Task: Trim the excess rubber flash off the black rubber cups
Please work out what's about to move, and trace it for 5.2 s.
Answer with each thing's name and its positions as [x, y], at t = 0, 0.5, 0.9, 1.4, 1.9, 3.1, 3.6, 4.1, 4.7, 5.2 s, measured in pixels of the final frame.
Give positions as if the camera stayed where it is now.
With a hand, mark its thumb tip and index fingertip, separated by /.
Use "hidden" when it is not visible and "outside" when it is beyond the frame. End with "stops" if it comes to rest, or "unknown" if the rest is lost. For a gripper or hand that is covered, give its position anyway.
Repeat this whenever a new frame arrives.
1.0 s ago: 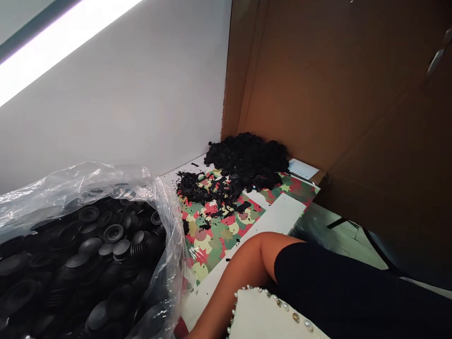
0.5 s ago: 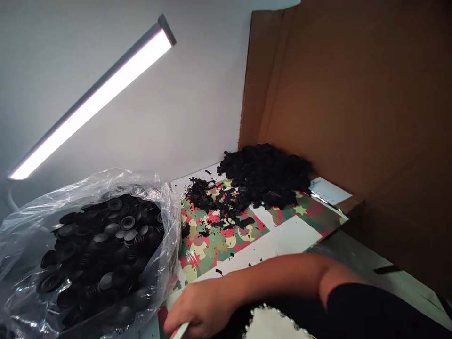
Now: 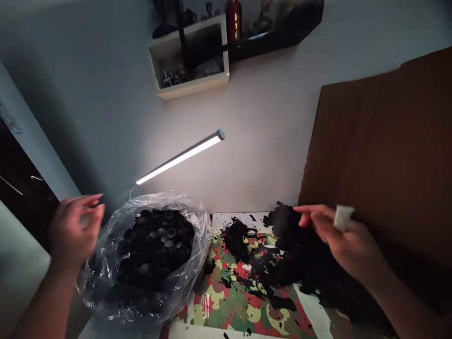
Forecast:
LED bar desk lamp: [181, 157] [184, 154] [192, 153] [198, 160] [196, 163] [197, 156] stops
white stick-like trimming tool: [343, 219] [229, 106] [223, 110] [236, 126] [239, 137] [295, 254] [264, 237] [272, 273] [266, 286] [286, 253]
black ribbed rubber cup: hidden hidden hidden hidden hidden [268, 264] [247, 249] [238, 255] [239, 259] [239, 249]
left hand: [114, 199]/[116, 184] [161, 184]/[165, 173] [180, 169]/[166, 176] [181, 167]/[176, 174] [182, 170]/[177, 175] [266, 273]/[269, 261] [248, 250]/[244, 245] [244, 260]/[242, 250] [247, 262]/[243, 254] [244, 251]/[238, 245]
right hand: [308, 210]/[295, 218] [223, 121]/[226, 140] [222, 127]/[234, 143] [241, 145]/[239, 148] [242, 148]/[236, 150] [298, 259]/[294, 257] [256, 237]/[260, 258] [249, 256]/[248, 258] [250, 257]/[242, 257] [274, 246]/[271, 249]

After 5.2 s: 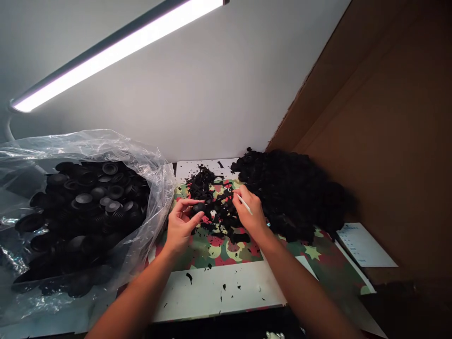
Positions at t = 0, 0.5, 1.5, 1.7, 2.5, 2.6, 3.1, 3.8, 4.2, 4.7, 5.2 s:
white stick-like trimming tool: [244, 202] [213, 226] [200, 276] [215, 230] [229, 212] [230, 211] [221, 218] [214, 216] [208, 223] [202, 255] [222, 214]
black ribbed rubber cup: [198, 209] [205, 210] [187, 201] [199, 203] [209, 213] [210, 214] [210, 204] [207, 210] [202, 215] [189, 198] [205, 210]
left hand: [204, 211]/[198, 204] [203, 213]/[202, 207] [187, 190]/[196, 204] [190, 193]/[203, 199] [212, 217]/[212, 207] [209, 214]/[211, 207] [207, 208]/[200, 196] [204, 218]/[207, 193] [204, 218]/[211, 214] [188, 195]/[192, 193] [211, 216]/[207, 206]
right hand: [233, 197]/[230, 200] [209, 212]/[206, 208] [195, 235]/[203, 245] [210, 214]/[214, 226] [212, 210]/[219, 226] [213, 210]/[219, 226] [212, 207]/[216, 219] [215, 210]/[204, 207] [209, 215]/[208, 223] [200, 232]/[204, 242] [211, 210]/[207, 206]

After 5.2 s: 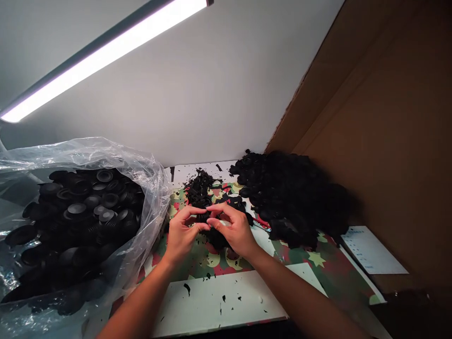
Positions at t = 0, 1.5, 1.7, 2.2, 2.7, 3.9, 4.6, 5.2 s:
white stick-like trimming tool: [220, 221] [236, 198] [230, 207] [233, 208] [234, 207] [239, 246] [239, 222] [248, 220]
black ribbed rubber cup: [203, 218] [201, 220] [199, 219] [205, 218] [205, 219] [199, 224] [198, 223] [215, 238]
left hand: [209, 224]/[205, 213] [205, 223]/[202, 222] [204, 219]/[199, 218] [202, 218]/[202, 213] [211, 225]/[207, 217] [202, 221]/[203, 222] [205, 223]/[203, 223] [217, 245]/[231, 241]
right hand: [209, 217]/[205, 213] [227, 201]/[229, 209] [222, 209]/[218, 214] [210, 214]/[209, 222] [210, 214]/[211, 223] [214, 227]/[209, 230] [225, 204]/[219, 206] [228, 207]/[230, 212]

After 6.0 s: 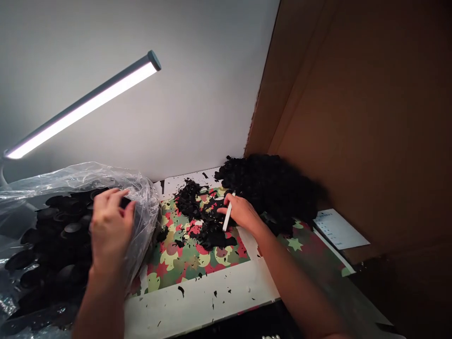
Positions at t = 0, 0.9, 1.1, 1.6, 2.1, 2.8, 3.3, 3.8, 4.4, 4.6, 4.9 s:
white stick-like trimming tool: [227, 216] [225, 227] [218, 238] [215, 241] [219, 220] [201, 231] [197, 245] [204, 276] [208, 217] [208, 212] [208, 218]
black ribbed rubber cup: hidden [188, 221] [187, 225] [187, 228] [186, 222] [189, 227] [187, 228] [175, 220] [192, 220] [192, 221] [189, 223]
left hand: [137, 202]/[135, 195] [193, 226]/[192, 216] [192, 230]/[194, 219] [198, 232]/[185, 203] [190, 224]/[187, 218] [192, 231]/[194, 225] [192, 234]/[194, 228] [180, 215]/[179, 219] [196, 225]/[191, 214] [197, 225]/[194, 216] [190, 222]/[189, 222]
right hand: [220, 204]/[225, 205] [202, 217]/[197, 215] [196, 226]/[197, 230] [201, 216]/[197, 220] [203, 214]/[197, 214] [199, 220]/[198, 223] [191, 228]/[199, 237] [200, 231]/[208, 246] [196, 215]/[199, 223] [195, 216]/[201, 226] [195, 216]/[196, 220]

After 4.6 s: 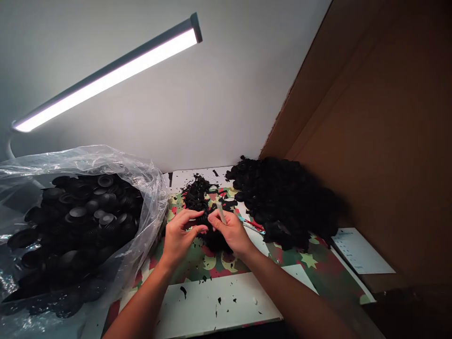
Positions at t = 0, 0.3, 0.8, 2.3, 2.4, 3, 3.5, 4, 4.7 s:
white stick-like trimming tool: [221, 213] [219, 219] [200, 240] [202, 219] [203, 223] [212, 211] [215, 207] [222, 204] [246, 232]
black ribbed rubber cup: [202, 220] [199, 222] [201, 226] [200, 217] [199, 216] [185, 214] [199, 219] stops
left hand: [208, 225]/[204, 215] [201, 221]/[199, 221] [202, 223]/[204, 222] [202, 218]/[196, 218] [199, 217]/[194, 222] [175, 206]/[173, 209] [206, 225]/[201, 211] [200, 222]/[199, 218] [200, 222]/[200, 220]
right hand: [207, 215]/[211, 226] [206, 215]/[206, 219] [209, 219]/[204, 224] [200, 220]/[207, 228] [203, 219]/[210, 230] [211, 217]/[223, 224] [204, 217]/[206, 225] [205, 219]/[207, 229] [214, 220]/[211, 220]

